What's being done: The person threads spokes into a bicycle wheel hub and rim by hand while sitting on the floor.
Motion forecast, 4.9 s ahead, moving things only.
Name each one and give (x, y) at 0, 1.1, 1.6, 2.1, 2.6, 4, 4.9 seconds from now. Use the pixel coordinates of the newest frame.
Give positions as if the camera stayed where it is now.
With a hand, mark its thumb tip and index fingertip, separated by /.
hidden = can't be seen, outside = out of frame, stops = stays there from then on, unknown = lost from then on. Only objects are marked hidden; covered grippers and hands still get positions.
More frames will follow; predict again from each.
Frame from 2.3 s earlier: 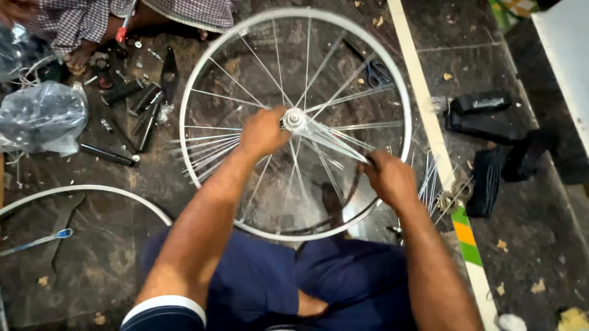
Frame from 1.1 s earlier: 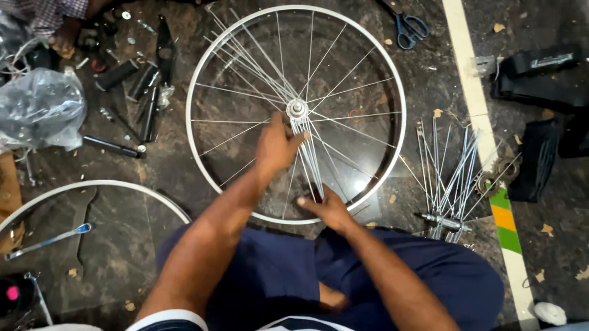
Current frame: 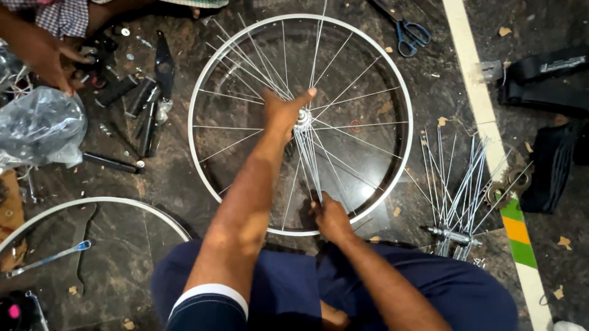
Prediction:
silver spoked bicycle wheel: (301, 121) (300, 126) (300, 131) (299, 130) (301, 132) (300, 132) (307, 111)
left hand: (313, 91)/(270, 83) (290, 128)/(284, 128) (315, 167)/(287, 137) (306, 168)/(285, 136) (301, 162)/(293, 156) (291, 157)/(269, 133) (330, 172)/(314, 168)
right hand: (313, 204)/(315, 201) (292, 210)/(308, 199) (320, 163)/(327, 158) (310, 153)/(310, 148) (303, 155)/(305, 148) (327, 224)/(324, 224) (395, 177)/(413, 169)

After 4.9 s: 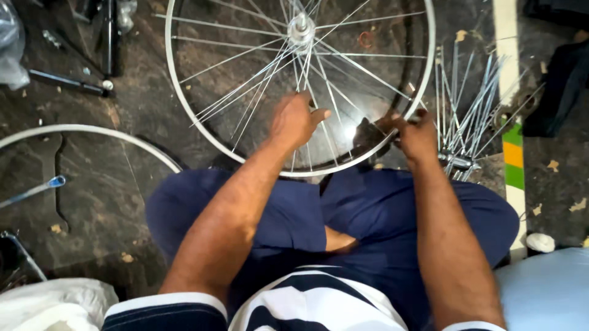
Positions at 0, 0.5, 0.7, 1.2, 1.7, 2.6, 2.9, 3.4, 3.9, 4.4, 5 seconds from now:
silver spoked bicycle wheel: (301, 42) (297, 49) (296, 49) (296, 49) (295, 55) (306, 56) (292, 53) (286, 49) (283, 36) (292, 41) (280, 39)
left hand: (328, 112)/(309, 109) (326, 115)/(307, 110) (325, 114)/(307, 108) (323, 131)/(305, 119) (322, 150)/(314, 146) (352, 140)/(339, 130) (345, 135)/(333, 129) (343, 134)/(330, 128) (351, 122)/(339, 118) (368, 120)/(356, 121) (364, 121)/(352, 117)
right hand: (395, 118)/(413, 110) (395, 119)/(415, 105) (395, 118)/(415, 103) (385, 119)/(404, 99) (364, 125)/(388, 107) (449, 133)/(456, 127) (468, 158)/(471, 156) (480, 180)/(475, 177) (509, 209)/(502, 204) (568, 166)/(568, 165) (379, 142)/(380, 137)

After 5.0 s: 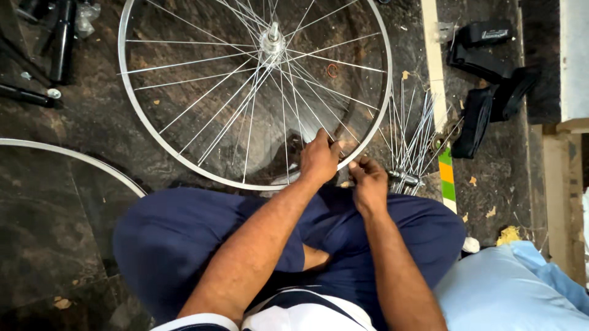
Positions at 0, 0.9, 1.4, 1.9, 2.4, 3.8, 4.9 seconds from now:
left hand: (340, 144)/(327, 139) (339, 143)/(325, 141) (339, 143)/(328, 145) (339, 154)/(333, 145) (337, 162)/(331, 156) (337, 155)/(336, 150) (337, 153)/(333, 152)
right hand: (350, 163)/(351, 159) (342, 164)/(341, 160) (340, 165)/(341, 161) (340, 163)/(339, 163) (337, 163)/(335, 162) (342, 168)/(340, 160) (344, 164)/(340, 159)

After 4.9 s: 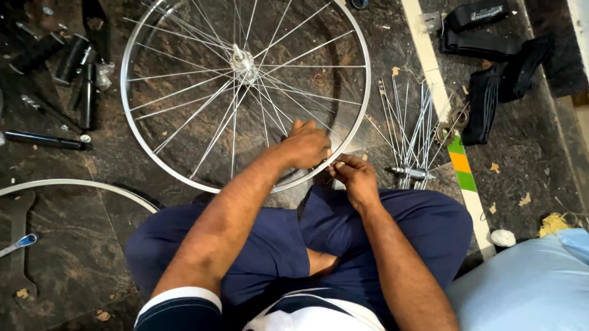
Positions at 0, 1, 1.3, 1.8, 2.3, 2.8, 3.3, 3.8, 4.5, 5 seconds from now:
silver spoked bicycle wheel: (245, 74) (246, 74) (253, 76) (253, 77) (253, 76) (252, 77) (251, 77) (255, 80) (253, 77) (253, 71)
left hand: (327, 154)/(325, 154) (321, 152)/(312, 149) (326, 150)/(314, 144) (325, 153)/(314, 146) (325, 153)/(314, 146) (325, 154)/(314, 147) (328, 158)/(317, 148) (328, 158)/(311, 149) (330, 156)/(316, 147) (322, 161)/(325, 154)
right hand: (339, 164)/(334, 160) (338, 169)/(342, 170) (335, 171)/(340, 172) (334, 169)/(336, 165) (332, 170)/(333, 167) (330, 170)/(332, 167) (330, 168)/(333, 171) (328, 168)/(328, 170) (328, 169)/(328, 169) (344, 157)/(330, 165)

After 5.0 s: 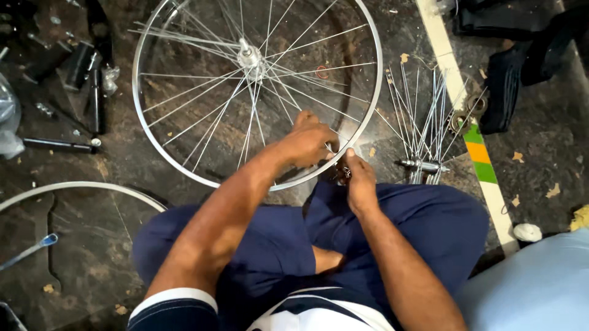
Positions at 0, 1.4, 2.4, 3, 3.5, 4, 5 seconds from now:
silver spoked bicycle wheel: (256, 70) (257, 87) (261, 93) (237, 98) (233, 101) (231, 101) (226, 90)
left hand: (330, 157)/(333, 150) (330, 160)/(329, 159) (283, 121)/(265, 109) (254, 131)/(256, 125) (250, 159)/(239, 156) (298, 175)/(287, 176) (317, 138)/(306, 139)
right hand: (352, 152)/(339, 160) (343, 158)/(337, 167) (352, 146)/(348, 151) (322, 158)/(326, 165) (319, 162)/(327, 170) (324, 156)/(326, 160) (345, 157)/(341, 149)

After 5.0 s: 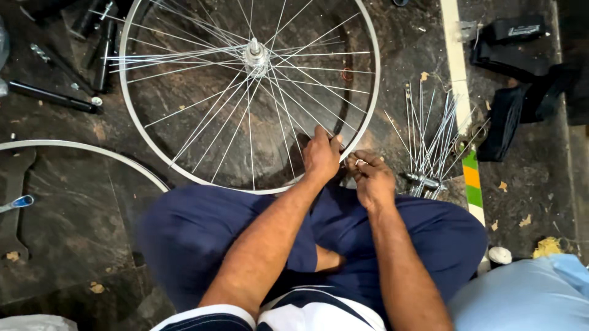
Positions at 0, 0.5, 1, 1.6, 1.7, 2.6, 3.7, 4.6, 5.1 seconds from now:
left hand: (339, 137)/(326, 136) (337, 134)/(323, 134) (336, 133)/(322, 132) (335, 133)/(322, 133) (335, 134)/(322, 133) (334, 144)/(324, 138) (342, 151)/(339, 137) (337, 163)/(333, 143) (334, 157)/(335, 139)
right hand: (361, 161)/(358, 153) (360, 153)/(363, 150) (357, 146)/(356, 151) (343, 151)/(345, 145) (342, 152)/(344, 147) (342, 155)/(342, 149) (336, 156)/(338, 153) stops

